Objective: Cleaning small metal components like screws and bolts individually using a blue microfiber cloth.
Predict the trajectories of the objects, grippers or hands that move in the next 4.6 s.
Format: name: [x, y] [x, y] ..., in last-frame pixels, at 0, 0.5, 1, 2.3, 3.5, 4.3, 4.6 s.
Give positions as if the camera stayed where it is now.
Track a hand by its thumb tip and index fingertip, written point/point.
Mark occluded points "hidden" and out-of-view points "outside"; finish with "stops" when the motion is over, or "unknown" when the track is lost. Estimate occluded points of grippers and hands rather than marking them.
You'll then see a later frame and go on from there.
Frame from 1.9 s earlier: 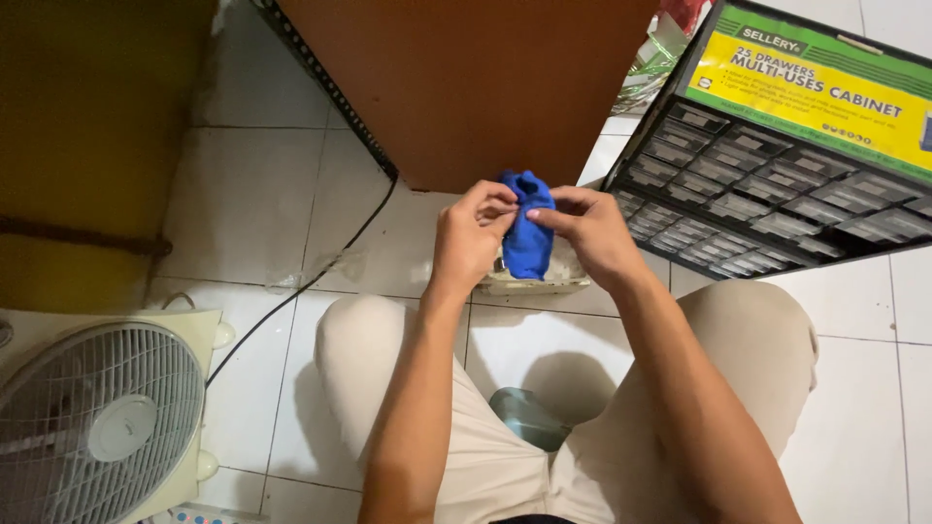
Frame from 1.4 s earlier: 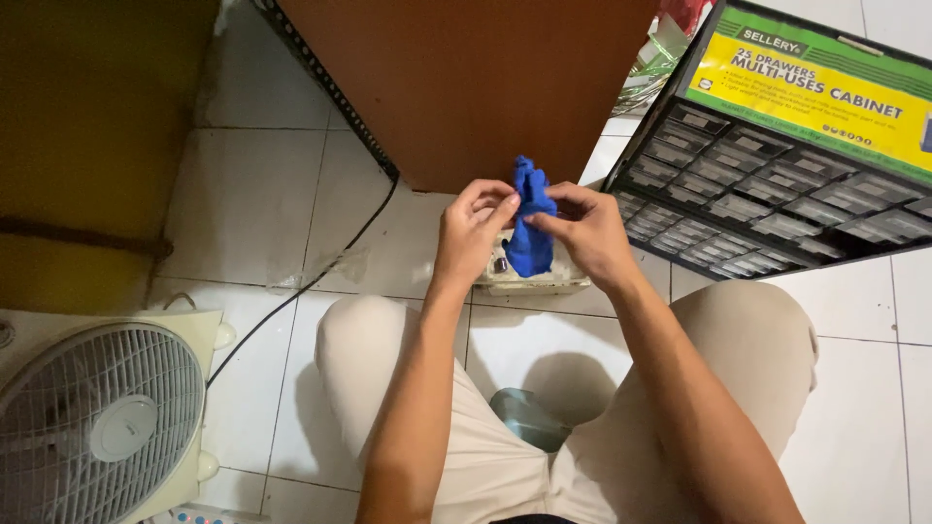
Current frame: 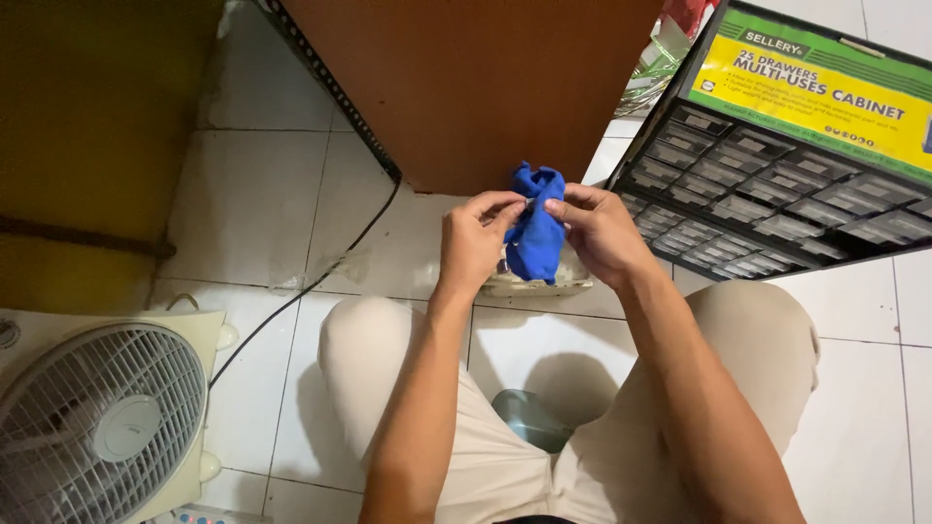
right hand: [540, 203]/[538, 194] [521, 215]/[527, 200] [530, 207]/[534, 199] [535, 209]/[543, 198] [530, 213]/[535, 189] [538, 199]/[544, 182] [529, 219]/[534, 190]

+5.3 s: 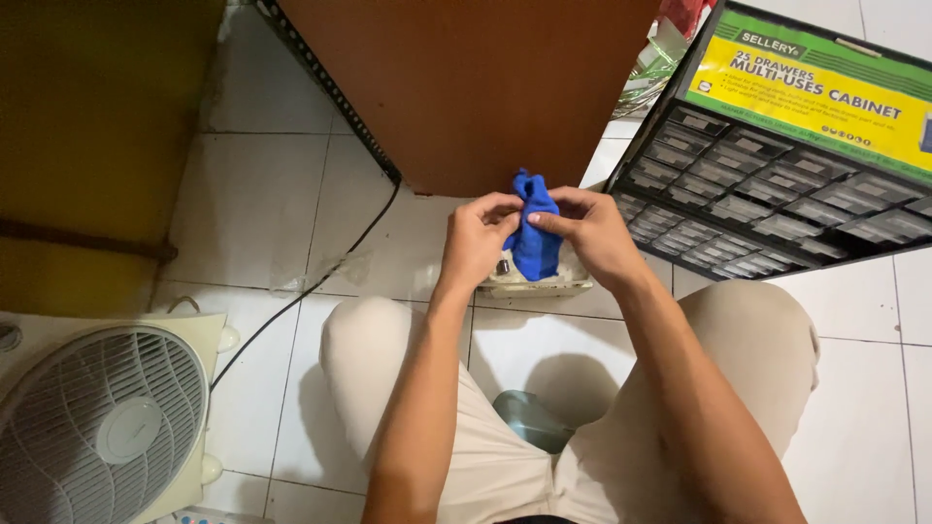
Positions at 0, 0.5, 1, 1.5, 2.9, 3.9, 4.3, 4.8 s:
blue microfiber cloth: [534, 229] [543, 222] [548, 226] [545, 225] [575, 218] [541, 226] [551, 213] [546, 219]
small dark metal cylindrical component: [502, 266] [502, 266] [502, 266] hidden hidden hidden [531, 194] hidden
left hand: [520, 216]/[525, 203] [525, 214]/[534, 203] [520, 207]/[518, 184] [528, 206]/[528, 188] [503, 227]/[505, 223] [532, 196]/[527, 186] [516, 187]/[515, 182] [532, 206]/[534, 197]
right hand: [524, 220]/[528, 199] [535, 208]/[539, 201] [540, 209]/[544, 191] [537, 210]/[544, 195] [570, 198]/[573, 191] [529, 212]/[537, 193] [556, 197]/[560, 184] [538, 209]/[542, 193]

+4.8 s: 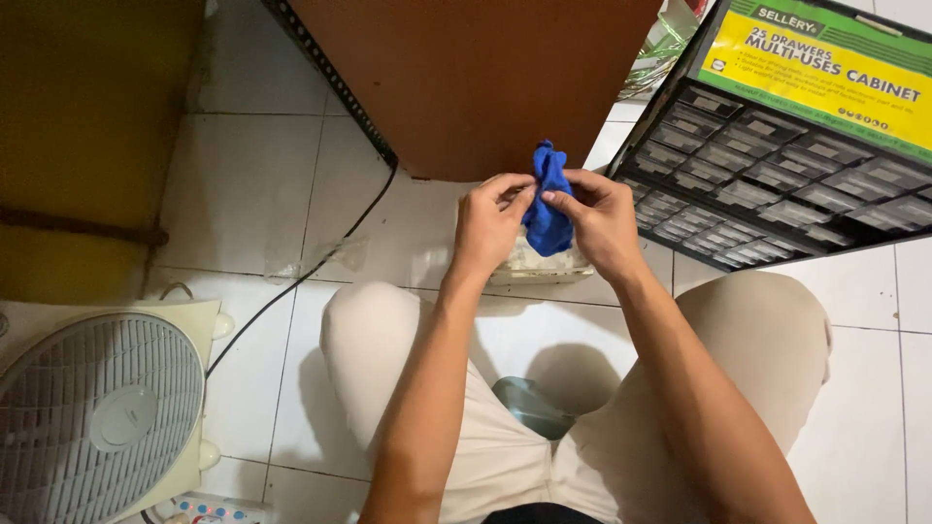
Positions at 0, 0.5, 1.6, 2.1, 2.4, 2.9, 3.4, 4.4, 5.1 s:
left hand: [533, 190]/[535, 181] [537, 183]/[536, 176] [530, 172]/[528, 171] [537, 177]/[535, 176] [529, 185]/[530, 178] [538, 182]/[536, 178] [533, 173]/[533, 168] [530, 183]/[521, 166] [528, 192]/[517, 176]
right hand: [540, 194]/[544, 177] [541, 186]/[545, 180] [547, 173]/[545, 172] [552, 173]/[549, 177] [535, 190]/[544, 177] [548, 180]/[547, 180] [556, 174]/[557, 172] [536, 192]/[544, 179] [533, 198]/[539, 186]

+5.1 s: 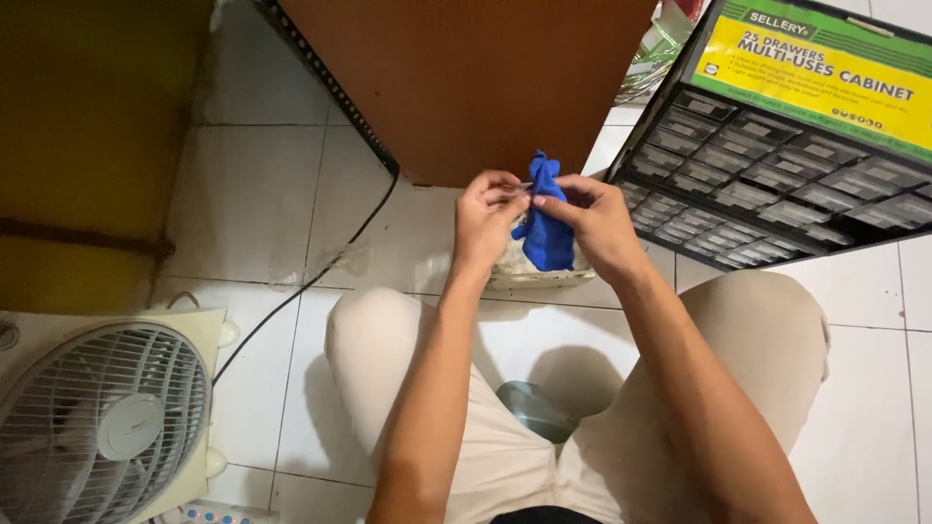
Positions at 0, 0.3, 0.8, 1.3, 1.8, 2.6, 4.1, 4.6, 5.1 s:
right hand: [531, 203]/[537, 191] [530, 204]/[536, 187] [539, 203]/[543, 185] [538, 199]/[540, 186] [543, 191]/[548, 178] [543, 186]/[544, 177] [541, 199]/[549, 177] stops

